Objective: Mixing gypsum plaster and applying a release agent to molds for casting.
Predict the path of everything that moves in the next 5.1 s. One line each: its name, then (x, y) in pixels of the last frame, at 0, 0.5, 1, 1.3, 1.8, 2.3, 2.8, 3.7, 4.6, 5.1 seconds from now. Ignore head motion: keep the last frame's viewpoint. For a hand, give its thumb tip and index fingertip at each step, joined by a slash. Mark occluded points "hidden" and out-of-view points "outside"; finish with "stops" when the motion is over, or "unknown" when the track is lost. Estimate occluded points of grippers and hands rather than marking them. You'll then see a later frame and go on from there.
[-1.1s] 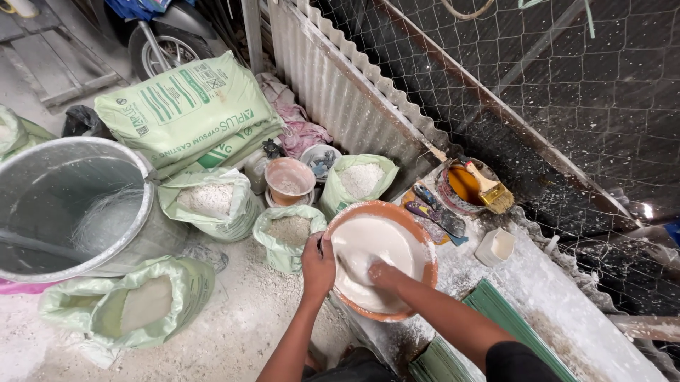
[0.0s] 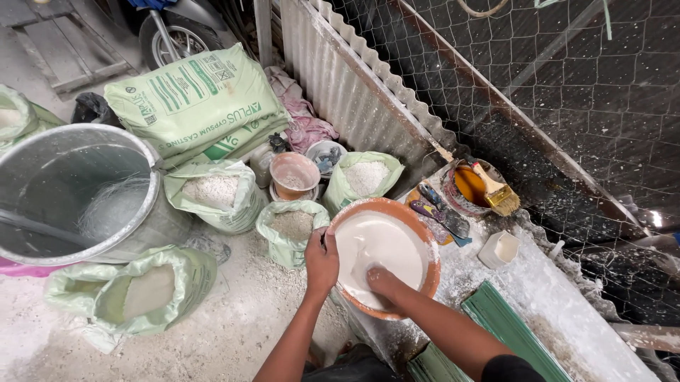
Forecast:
left hand: (328, 231)/(331, 231) (329, 232)/(331, 231) (325, 230)/(327, 230) (322, 229)/(324, 231) (321, 219)/(321, 223) (323, 217)/(323, 222) (322, 215)/(323, 221) (317, 216)/(318, 218) (315, 214)/(315, 217) (314, 210)/(314, 213)
right hand: (365, 287)/(370, 280) (368, 279)/(369, 278) (385, 293)/(378, 289) (370, 285)/(371, 283) (369, 265)/(367, 262) (353, 260)/(349, 257) (364, 264)/(359, 260) (390, 244)/(385, 240) (347, 246)/(343, 243) (371, 256)/(368, 252)

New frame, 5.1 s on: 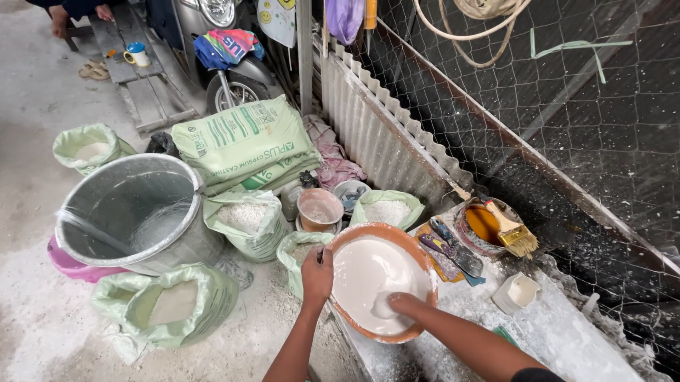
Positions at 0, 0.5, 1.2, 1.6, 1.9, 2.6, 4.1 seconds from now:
right hand: (390, 302)/(387, 298) (382, 308)/(377, 300) (362, 303)/(351, 293) (367, 302)/(362, 292) (373, 306)/(370, 302) (371, 309)/(372, 308) (381, 307)/(381, 300)

